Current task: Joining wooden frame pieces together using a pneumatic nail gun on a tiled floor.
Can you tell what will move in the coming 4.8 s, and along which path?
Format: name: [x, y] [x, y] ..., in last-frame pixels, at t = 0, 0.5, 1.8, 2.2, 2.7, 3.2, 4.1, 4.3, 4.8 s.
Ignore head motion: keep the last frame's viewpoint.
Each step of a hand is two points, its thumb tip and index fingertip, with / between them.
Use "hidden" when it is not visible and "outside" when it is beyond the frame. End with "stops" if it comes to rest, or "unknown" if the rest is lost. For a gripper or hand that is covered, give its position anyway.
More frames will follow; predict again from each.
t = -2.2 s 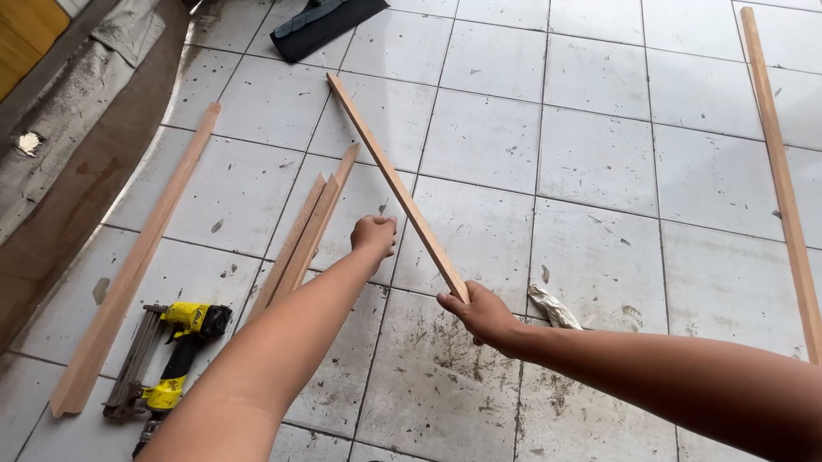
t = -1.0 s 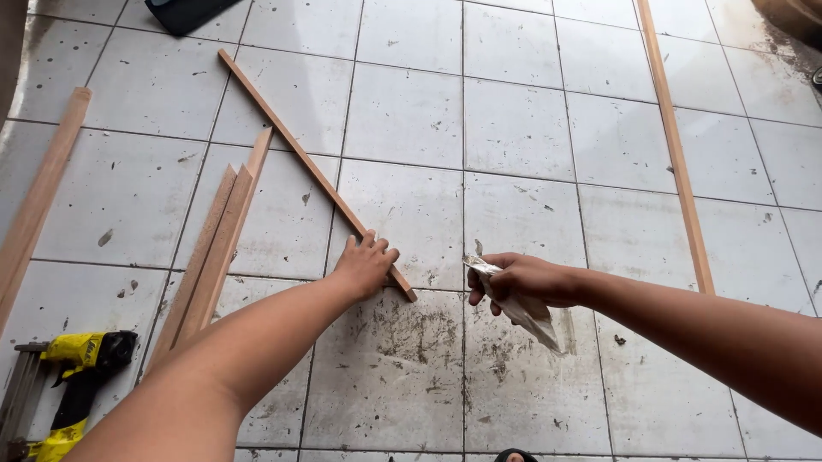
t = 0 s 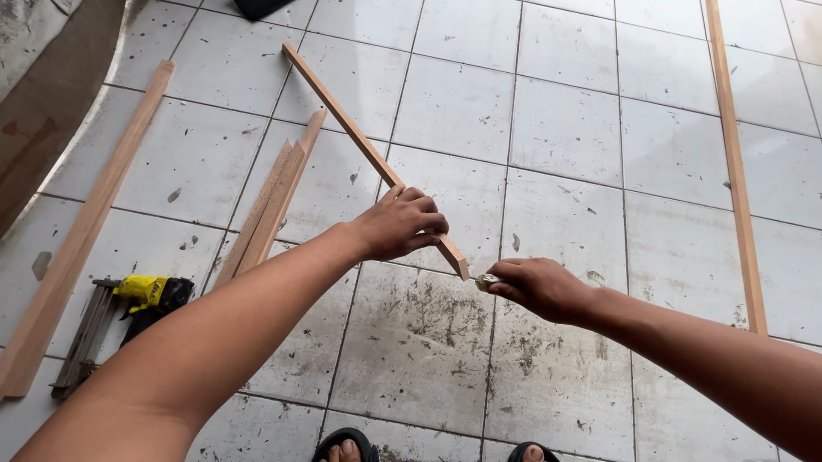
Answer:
crumpled plastic glue bag: [495, 282] [488, 277] [488, 263] [490, 263] [489, 264] [491, 268] [484, 268] [486, 271] [480, 263]
left hand: [440, 241]/[436, 233] [445, 242]/[440, 234] [450, 236]/[447, 227] [453, 235]/[451, 225] [450, 236]/[449, 227] [444, 238]/[441, 230] stops
right hand: [488, 289]/[497, 286] [485, 279]/[501, 287] [484, 256]/[494, 285] [486, 259]/[496, 282] [481, 260]/[494, 282] [492, 277]/[487, 272] [477, 272]/[488, 282] [478, 281]/[493, 279] [474, 267]/[485, 281]

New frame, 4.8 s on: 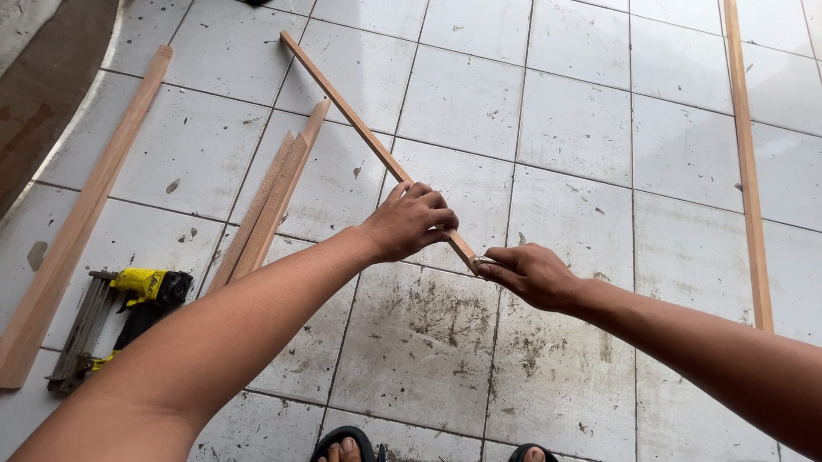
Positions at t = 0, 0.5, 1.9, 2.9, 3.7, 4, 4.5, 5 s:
long mitered wooden strip: [380, 151] [380, 150] [374, 147] [368, 144] [365, 143] [362, 146] [358, 152] [340, 152]
crumpled plastic glue bag: [485, 263] [484, 264] [540, 296] [539, 295] [535, 296] [529, 298] [527, 285] [517, 279]
left hand: [450, 237]/[448, 229] [446, 239]/[446, 228] [442, 231]/[438, 224] [434, 227]/[433, 219] [431, 228]/[429, 220] [427, 233]/[426, 225] [418, 249]/[416, 245] [402, 253]/[406, 244]
right hand: [479, 267]/[491, 282] [475, 261]/[481, 288] [474, 264]/[486, 289] [469, 260]/[477, 281] [473, 265]/[480, 287] [463, 266]/[472, 287] [499, 278]/[507, 285] [512, 295]/[514, 275]

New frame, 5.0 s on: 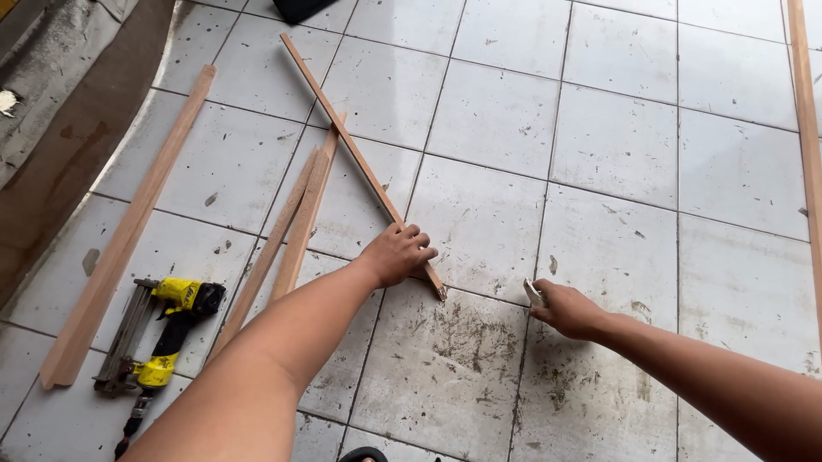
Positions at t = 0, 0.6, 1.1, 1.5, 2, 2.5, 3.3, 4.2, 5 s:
long mitered wooden strip: [361, 164] [341, 147] stops
crumpled plastic glue bag: [536, 295] [502, 271] [524, 279] [563, 294] [591, 313] [579, 303] [558, 296] [537, 296] [514, 278]
short mitered wooden strip: [265, 257] [235, 283] [218, 216] [389, 223] [453, 233] [369, 195] [347, 255] [380, 262] [351, 253]
left hand: [419, 263]/[424, 254] [271, 295]/[259, 275] [294, 200]/[285, 214] [400, 221]/[383, 218] [430, 261]/[419, 258] [361, 213]/[349, 211] [368, 257]/[346, 236] [363, 204]/[357, 208] [386, 225]/[370, 215]
right hand: [530, 312]/[533, 291] [496, 280]/[499, 271] [495, 266]/[504, 257] [525, 266]/[534, 267] [553, 290]/[559, 297] [540, 275]/[547, 281] [515, 258]/[515, 271] [509, 280]/[509, 295] [511, 286]/[517, 292]

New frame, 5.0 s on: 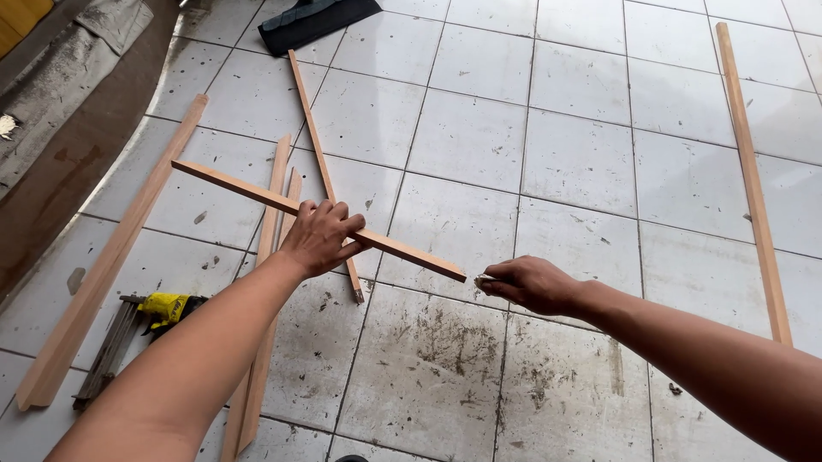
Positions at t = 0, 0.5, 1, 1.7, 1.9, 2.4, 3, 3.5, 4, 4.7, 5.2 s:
crumpled plastic glue bag: [488, 282] [483, 279] [482, 279] [486, 271] [486, 270] [508, 282] [510, 284] [512, 280] [511, 280] [489, 263] [492, 252]
short mitered wooden strip: [319, 219] [321, 217] [308, 233] [319, 223] [319, 223] [320, 221] [319, 224] [320, 224] [319, 223] [320, 232] [318, 236]
left hand: [367, 240]/[352, 231] [363, 239]/[352, 226] [367, 236]/[380, 230] [360, 236]/[393, 231] [359, 234]/[394, 230] [358, 232]/[394, 227] [358, 235]/[393, 231] [356, 234]/[391, 229] stops
right hand: [485, 289]/[492, 295] [482, 286]/[486, 289] [477, 286]/[490, 294] [477, 278]/[483, 290] [477, 276]/[484, 291] [477, 269]/[486, 287] [474, 271]/[484, 291] [481, 262]/[492, 282] [477, 264]/[488, 284] [481, 265]/[492, 283] [487, 256]/[492, 271]

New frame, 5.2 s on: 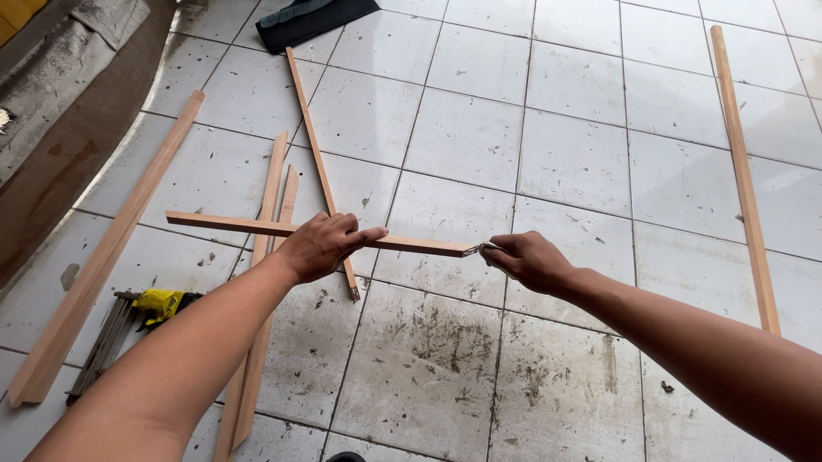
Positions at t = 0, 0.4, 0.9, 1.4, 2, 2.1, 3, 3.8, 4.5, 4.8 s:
crumpled plastic glue bag: [491, 250] [489, 243] [489, 243] [506, 253] [540, 295] [550, 301] [500, 301] [422, 309] [470, 313] [469, 314]
short mitered wooden strip: [317, 234] [314, 251] [310, 248] [315, 244] [385, 190] [394, 193] [327, 216] stops
mitered wooden strip: [267, 302] [267, 302] [267, 302] [267, 302] [267, 302] [267, 302] [267, 302] [267, 302] [311, 168] [308, 138]
left hand: [360, 241]/[385, 228] [360, 253]/[380, 237] [370, 249]/[388, 237] [376, 255]/[383, 246] [381, 234]/[395, 239] [386, 232]/[406, 235] [332, 230]/[342, 217] [280, 354]/[261, 340] [334, 186]/[353, 199] [341, 178]/[361, 191]
right hand: [486, 254]/[490, 269] [485, 249]/[488, 259] [485, 246]/[487, 259] [490, 222]/[483, 237] [519, 265]/[515, 285] [528, 270]/[526, 291] [478, 276]/[487, 293] [397, 290]/[402, 305] [449, 277]/[406, 288] [439, 273]/[414, 289]

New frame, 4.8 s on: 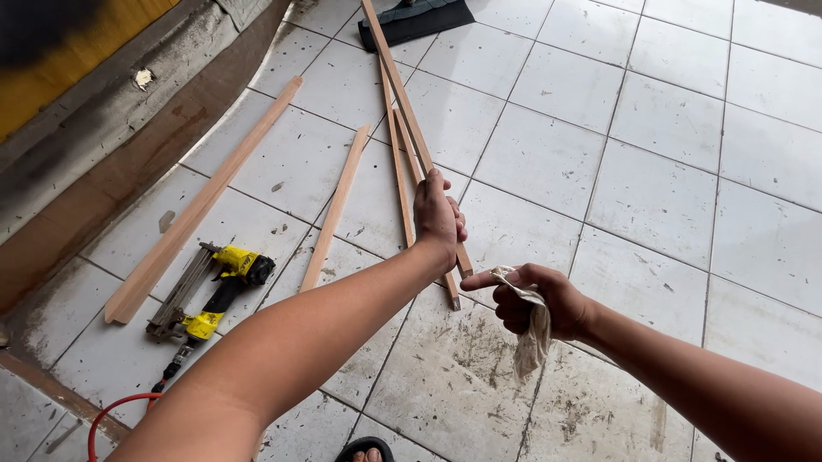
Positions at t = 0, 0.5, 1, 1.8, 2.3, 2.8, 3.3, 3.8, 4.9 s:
crumpled plastic glue bag: [533, 321] [558, 293] [499, 297] [497, 294] [501, 304] [502, 309] [500, 305] [504, 313] [507, 312]
left hand: [431, 170]/[445, 186] [429, 171]/[443, 188] [422, 151]/[439, 170] [426, 153]/[443, 170] [419, 153]/[438, 169] [414, 154]/[435, 167] [421, 152]/[440, 167] [427, 155]/[448, 169] [433, 160]/[453, 175]
right hand: [511, 276]/[481, 286] [534, 257]/[506, 259] [482, 270]/[477, 287] [477, 266]/[481, 293] [477, 266]/[478, 291] [474, 277]/[480, 305] [469, 277]/[463, 297] [467, 281]/[472, 307] [464, 283]/[471, 307]

